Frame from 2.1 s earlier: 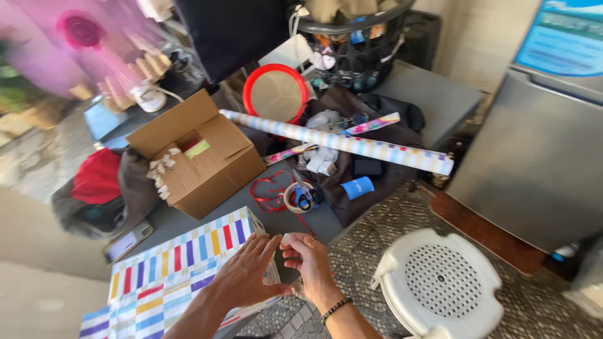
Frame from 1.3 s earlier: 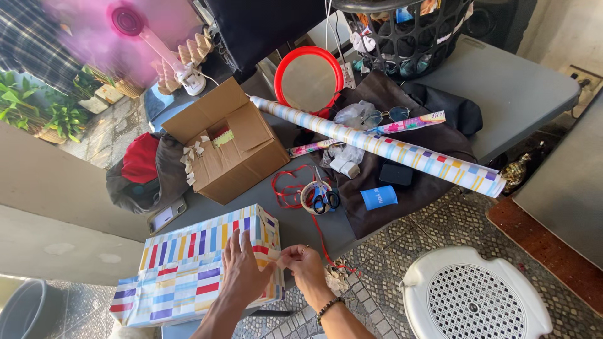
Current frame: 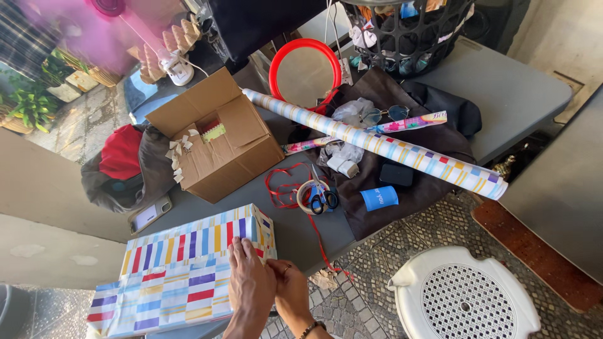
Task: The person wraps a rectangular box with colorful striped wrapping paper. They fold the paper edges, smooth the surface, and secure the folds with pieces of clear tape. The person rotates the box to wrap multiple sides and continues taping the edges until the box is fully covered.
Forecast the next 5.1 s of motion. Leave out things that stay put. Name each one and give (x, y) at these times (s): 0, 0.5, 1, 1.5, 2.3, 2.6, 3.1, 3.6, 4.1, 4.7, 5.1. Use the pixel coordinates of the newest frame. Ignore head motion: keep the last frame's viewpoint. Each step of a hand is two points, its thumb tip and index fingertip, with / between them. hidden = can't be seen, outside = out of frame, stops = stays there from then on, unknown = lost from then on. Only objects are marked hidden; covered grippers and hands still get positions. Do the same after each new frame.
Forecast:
box wrapped in striped paper: (188, 273) (191, 261) (191, 261) (191, 261) (191, 261) (191, 261) (191, 261) (182, 273) (184, 270) (177, 265) (177, 265)
piece of clear tape: hidden hidden (179, 185) (178, 182) (200, 179) (243, 185) (272, 238) (258, 260) hidden hidden hidden
piece of clear tape: hidden hidden hidden hidden (163, 166) (189, 174) hidden hidden hidden (263, 233) (274, 244)
piece of clear tape: hidden hidden hidden hidden (150, 163) (173, 161) (225, 211) (216, 216) (216, 218) (226, 210) (236, 208)
left hand: (264, 266)/(243, 239) (229, 245)/(208, 237) (169, 200)/(173, 202) (182, 189)/(186, 192) (166, 175)/(149, 164) (205, 190)/(168, 163) (257, 267)/(219, 215) (257, 261)/(212, 220) (257, 255)/(212, 221) (251, 243)/(222, 215) (257, 256)/(231, 213)
right hand: (266, 269)/(264, 262) (248, 227)/(248, 226) (191, 189)/(194, 186) (179, 179)/(181, 174) (198, 177)/(202, 179) (244, 183)/(246, 187) (276, 238)/(277, 243) (259, 256)/(260, 261) (262, 255)/(271, 258) (264, 235)/(263, 234) (278, 241)/(277, 242)

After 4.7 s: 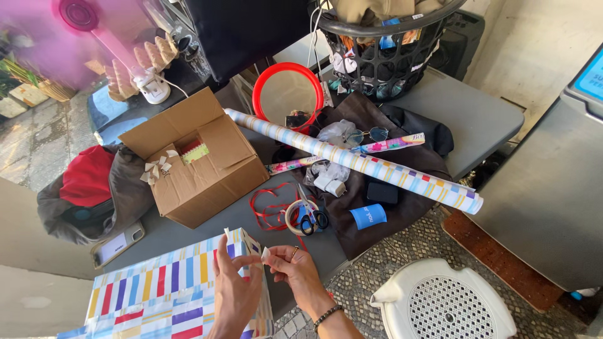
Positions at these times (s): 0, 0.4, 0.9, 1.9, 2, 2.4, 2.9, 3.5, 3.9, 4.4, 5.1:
box wrapped in striped paper: (174, 294) (174, 294) (175, 295) (171, 302) (167, 304) outside outside outside outside outside outside
piece of clear tape: (266, 253) (274, 263) (265, 284) hidden hidden hidden hidden hidden hidden hidden hidden
piece of clear tape: (226, 231) (236, 228) (226, 238) (216, 243) (212, 242) (143, 274) (63, 305) (83, 295) (74, 295) (89, 269) (93, 265)
left hand: (255, 265)/(222, 236) (260, 278)/(231, 233) (258, 285)/(223, 242) (240, 272)/(214, 244) (234, 270)/(211, 244) (190, 300)/(142, 280) (106, 335)/(61, 310) (102, 317)/(89, 299) (97, 324)/(73, 298) (122, 304)/(88, 274) (124, 292)/(93, 263)
right hand: (267, 256)/(265, 254) (278, 260)/(276, 262) (266, 284)/(266, 288) (271, 284)/(267, 275) (267, 286)/(261, 278) (219, 294)/(243, 267) outside/(119, 338) outside/(135, 326) outside/(145, 315) outside/(156, 315) outside/(151, 321)

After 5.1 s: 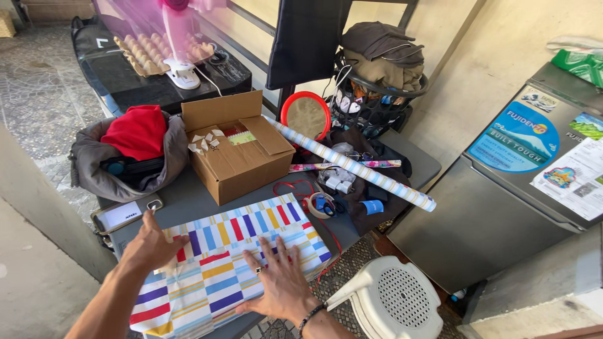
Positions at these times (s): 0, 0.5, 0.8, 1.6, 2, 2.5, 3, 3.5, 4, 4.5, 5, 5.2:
box wrapped in striped paper: (226, 266) (230, 260) (236, 261) (220, 237) (249, 222) (239, 235) (252, 258) (252, 258) (246, 251) (242, 250) stops
piece of clear tape: (153, 209) (160, 208) hidden hidden hidden hidden (294, 168) (278, 175) hidden hidden hidden hidden
left hand: (187, 237)/(145, 209) (204, 237)/(153, 211) (220, 234)/(159, 217) (248, 169)/(237, 134) (315, 198)/(331, 152) (316, 210)/(339, 158) (284, 177)/(279, 169) (241, 180)/(228, 116) (192, 207)/(184, 198) (189, 205)/(186, 196) (238, 224)/(227, 214) (240, 223)/(227, 206)
right hand: (238, 317)/(246, 250) (283, 256)/(302, 227) (277, 257)/(299, 220) (287, 255)/(281, 251) (278, 257)/(279, 233) (264, 226)/(284, 195) (303, 185)/(294, 170) (278, 180)/(279, 179) (241, 211)/(241, 168) (240, 201)/(236, 165) (240, 193)/(246, 157) (256, 174)/(257, 179)

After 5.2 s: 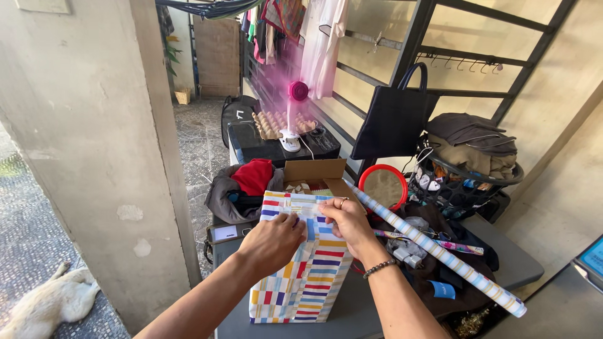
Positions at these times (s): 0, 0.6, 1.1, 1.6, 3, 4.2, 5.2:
box wrapped in striped paper: (297, 260) (298, 263) (297, 260) (297, 262) hidden hidden (273, 219)
piece of clear tape: hidden hidden hidden hidden (302, 181) (300, 161) (237, 131)
left hand: (303, 237)/(297, 225) (307, 239)/(299, 229) (288, 245)/(309, 233) (293, 244)/(301, 232) (286, 175)/(288, 173) (291, 175)/(291, 171) (221, 168)/(219, 163)
right hand: (321, 207)/(321, 211) (313, 229)/(314, 230) (313, 224)/(322, 220) (315, 237)/(317, 217) (304, 184)/(304, 181) (302, 176)/(302, 158) (248, 162)/(236, 129)

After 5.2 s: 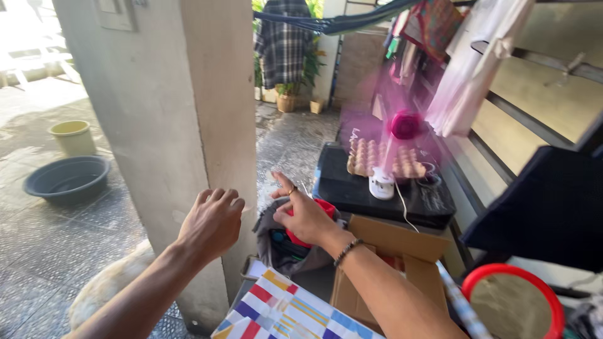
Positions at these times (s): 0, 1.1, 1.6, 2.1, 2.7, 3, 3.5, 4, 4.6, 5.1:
box wrapped in striped paper: (287, 318) (287, 318) (287, 318) (287, 318) outside outside outside outside outside outside
piece of clear tape: (274, 175) (370, 218) (372, 192) (369, 158) (384, 268) (361, 281) (334, 282) (374, 291) (343, 290) (345, 272)
piece of clear tape: hidden (369, 231) (355, 210) (334, 192) (331, 298) (313, 321) hidden hidden (293, 314) (300, 308)
piece of clear tape: hidden (362, 253) (351, 228) (325, 214) (311, 325) hidden hidden hidden hidden hidden
piece of clear tape: hidden (339, 238) (332, 224) (292, 209) outside outside outside outside outside hidden
left hand: (237, 216)/(239, 209) (325, 236)/(329, 237) (322, 226)/(320, 227) (280, 217)/(276, 216) outside outside outside outside outside/(250, 335) (240, 335)/(257, 326)
right hand: (275, 218)/(274, 172) (366, 255)/(375, 215) (353, 226)/(378, 191) (329, 214)/(380, 157) (317, 332)/(399, 274) outside/(376, 283) outside/(347, 279) outside/(388, 295) (275, 338)/(366, 288) (283, 328)/(364, 273)

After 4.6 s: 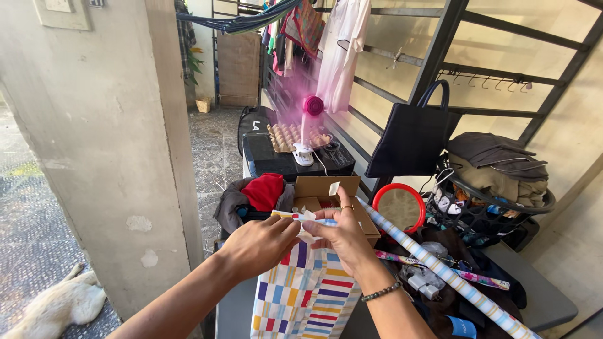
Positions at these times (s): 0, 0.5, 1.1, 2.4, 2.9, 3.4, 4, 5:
piece of clear tape: (334, 188) (330, 182) (325, 182) (331, 182) (295, 198) (281, 206) (310, 200) (334, 233)
left hand: (296, 242)/(293, 229) (282, 237)/(293, 226) (281, 241)/(295, 233) (267, 239)/(276, 229) (277, 232)/(271, 235) (281, 244)/(271, 240) (289, 240)/(273, 246) (299, 250)/(311, 242)
right hand: (309, 223)/(342, 189) (306, 225)/(339, 181) (304, 229)/(332, 180) (305, 221)/(336, 180) (288, 233)/(299, 195) (284, 241)/(286, 200) (306, 219)/(312, 200) (332, 240)/(332, 243)

